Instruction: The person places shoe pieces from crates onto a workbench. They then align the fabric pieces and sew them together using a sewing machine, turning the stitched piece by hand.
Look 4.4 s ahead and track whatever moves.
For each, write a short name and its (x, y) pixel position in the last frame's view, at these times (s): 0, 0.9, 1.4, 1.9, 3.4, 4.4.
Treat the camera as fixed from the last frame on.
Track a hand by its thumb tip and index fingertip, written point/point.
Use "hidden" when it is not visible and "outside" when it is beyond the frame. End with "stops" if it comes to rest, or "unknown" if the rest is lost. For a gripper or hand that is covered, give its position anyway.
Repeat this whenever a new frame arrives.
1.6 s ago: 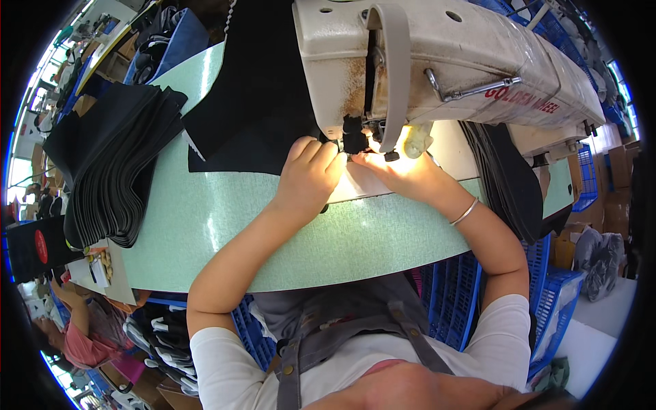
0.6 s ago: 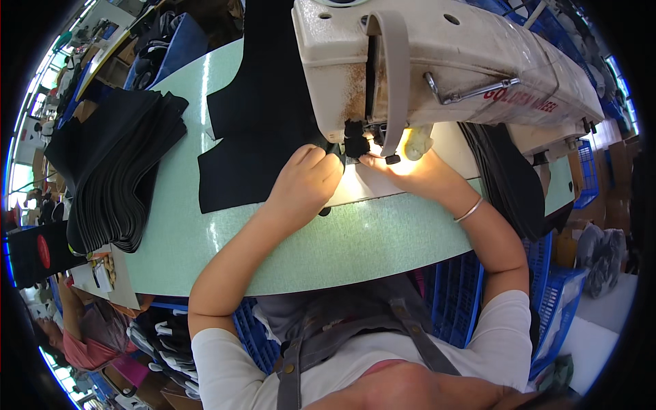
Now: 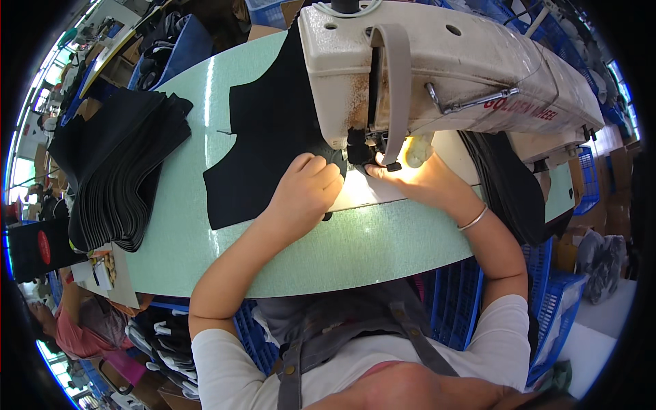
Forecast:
black and grey shoe upper: (275, 138) (272, 126) (282, 142) (289, 147) (287, 138) (295, 147)
left hand: (324, 193)/(337, 183) (326, 175)/(330, 164) (335, 188)/(347, 177) (324, 191)/(338, 181) (297, 183)/(299, 177) (318, 200)/(338, 181)
right hand: (378, 175)/(379, 162) (389, 159)/(383, 151) (379, 179)/(374, 173) (387, 173)/(384, 168) (389, 154)/(396, 122) (391, 179)/(367, 163)

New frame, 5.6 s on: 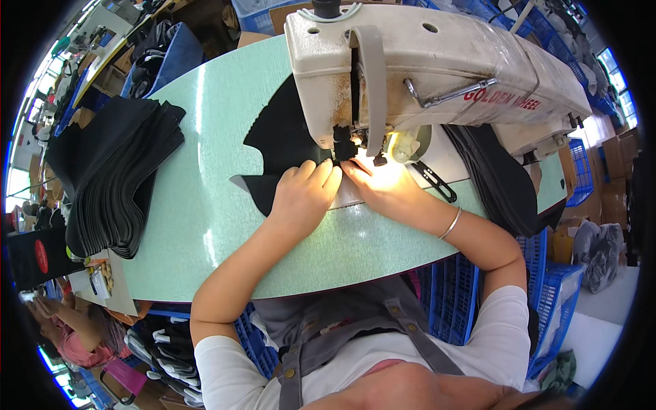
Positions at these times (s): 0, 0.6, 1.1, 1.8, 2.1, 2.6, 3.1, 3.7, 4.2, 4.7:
black and grey shoe upper: (287, 143) (296, 151) (298, 153) (300, 150) (302, 155) (300, 148) (293, 128) (295, 125) stops
black fabric insole: hidden (355, 176) (426, 145) (423, 145) (415, 160) (366, 162) (355, 161) hidden hidden (348, 164)
left hand: (322, 190)/(333, 173) (319, 211)/(323, 206) (320, 204)/(333, 191) (326, 204)/(332, 199) (323, 219)/(331, 209) (327, 204)/(335, 193) (332, 182)/(332, 174) (327, 180)/(330, 170) (323, 180)/(330, 172) (320, 173)/(328, 169)
right hand: (357, 183)/(348, 166) (376, 181)/(371, 173) (365, 190)/(366, 185) (357, 185)/(358, 181) (362, 197)/(365, 192) (361, 196)/(360, 184) (363, 189)/(353, 169) (374, 169)/(368, 162) (370, 179)/(358, 168) (360, 191)/(351, 178)

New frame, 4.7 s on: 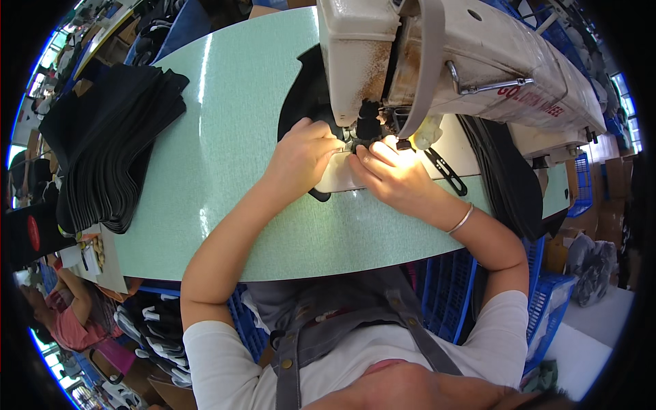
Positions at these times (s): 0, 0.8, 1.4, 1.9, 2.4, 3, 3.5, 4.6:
black and grey shoe upper: (308, 97) (310, 83) (311, 80) (305, 93) (303, 95) (311, 110) (312, 109) (317, 87)
left hand: (329, 153)/(337, 149) (312, 142)/(322, 134) (299, 143)/(311, 131) (313, 182)/(319, 172) (319, 183)/(326, 172) (307, 176)/(328, 164) (322, 178)/(338, 166) (328, 163)/(342, 156)
right hand: (370, 176)/(362, 161) (369, 166)/(359, 153) (376, 133)/(381, 120) (371, 147)/(374, 139) (371, 152)/(378, 147) (388, 157)/(383, 150) (377, 169)/(368, 153) (380, 158)/(366, 146)

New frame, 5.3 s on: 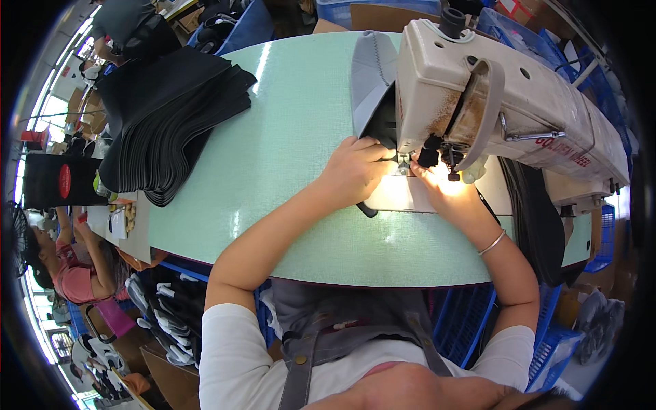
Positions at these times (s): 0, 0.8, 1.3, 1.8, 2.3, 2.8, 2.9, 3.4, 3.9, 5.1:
black and grey shoe upper: (377, 100) (381, 97) (387, 86) (389, 84) (390, 82) (385, 84) (384, 84) (382, 86) (384, 87) (377, 95)
black and grey shoe upper: hidden (146, 96) (146, 96) (146, 96) (146, 96) (146, 96) (146, 96) (146, 96) (146, 96) (166, 78)
black fabric insole: hidden hidden hidden hidden hidden (487, 353) (487, 353) (516, 274) (509, 279) (461, 265)
black thread snips: (487, 205) hidden hidden hidden hidden (491, 137) (498, 143) (489, 152) (489, 152) hidden
left hand: (379, 173)/(388, 166) (391, 163)/(397, 150) (402, 148)/(399, 144) (405, 149)/(403, 144) (407, 153)/(406, 146) (403, 160)/(404, 148) (402, 160)/(404, 149) (399, 158)/(398, 152) (399, 158)/(399, 152) (179, 105)/(160, 97)
right hand: (426, 176)/(415, 161) (429, 167)/(417, 147) (434, 170)/(423, 154) (461, 210)/(461, 191) (485, 146)/(488, 130) (491, 149)/(494, 132) (506, 155)/(511, 135) (524, 165)/(536, 144) (529, 168)/(541, 148) (413, 206)/(392, 187)

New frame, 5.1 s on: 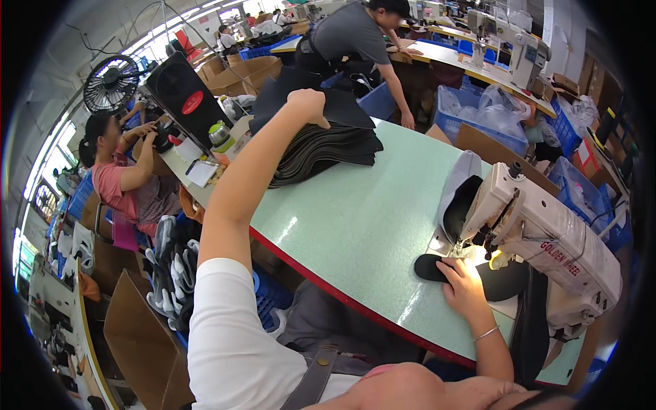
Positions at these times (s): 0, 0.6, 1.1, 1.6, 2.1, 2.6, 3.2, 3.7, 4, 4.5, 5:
black and grey shoe upper: (323, 102) (327, 102) (319, 86) (370, 253) (363, 264) (356, 283) (356, 298) (373, 296) (377, 288) (382, 292) (384, 292)
black fabric insole: (484, 279) (486, 289) (492, 285) (496, 282) (482, 286) (498, 289) (504, 275) (508, 274) (506, 277) (505, 283) (503, 283)
left hand: (330, 130)/(317, 113) (323, 121)/(309, 115) (295, 86)/(287, 82) (410, 282)/(407, 271) (419, 270)/(433, 255) (416, 285)/(435, 259) (420, 293)/(434, 263) (424, 289)/(443, 262) (422, 287)/(442, 262) (420, 295)/(439, 266) (421, 294)/(441, 266)
right hand: (448, 286)/(441, 265) (448, 284)/(442, 265) (447, 284)/(440, 264) (451, 287)/(445, 271) (450, 290)/(442, 275) (456, 284)/(449, 267) (460, 286)/(455, 266) (460, 285)/(458, 263) stops

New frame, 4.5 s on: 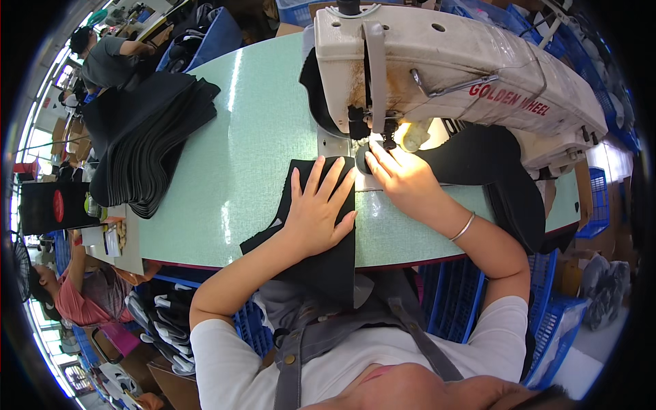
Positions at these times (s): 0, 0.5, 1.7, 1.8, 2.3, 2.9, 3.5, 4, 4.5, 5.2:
black and grey shoe upper: (310, 236) (312, 235) (313, 240) (313, 239) (313, 238) (311, 235) (308, 227) (305, 210) (303, 194) (299, 157)
black fabric insole: (443, 161) (442, 162) (444, 158) (444, 158) (444, 156) (460, 176) (427, 207) (408, 215) (395, 210) (392, 190)
left hand: (351, 215)/(350, 173) (352, 213)/(353, 170) (359, 195)/(357, 152) (358, 195)/(357, 151) (356, 202)/(355, 154) (347, 227)/(350, 158) (360, 231)/(356, 166) unknown
right hand: (385, 178)/(374, 153) (384, 178)/(373, 154) (384, 164)/(380, 155) (384, 165)/(380, 156) (382, 162)/(378, 154) (392, 168)/(376, 156) (390, 171)/(373, 158) (385, 172)/(370, 155) (382, 173)/(369, 153) (380, 177)/(370, 157)

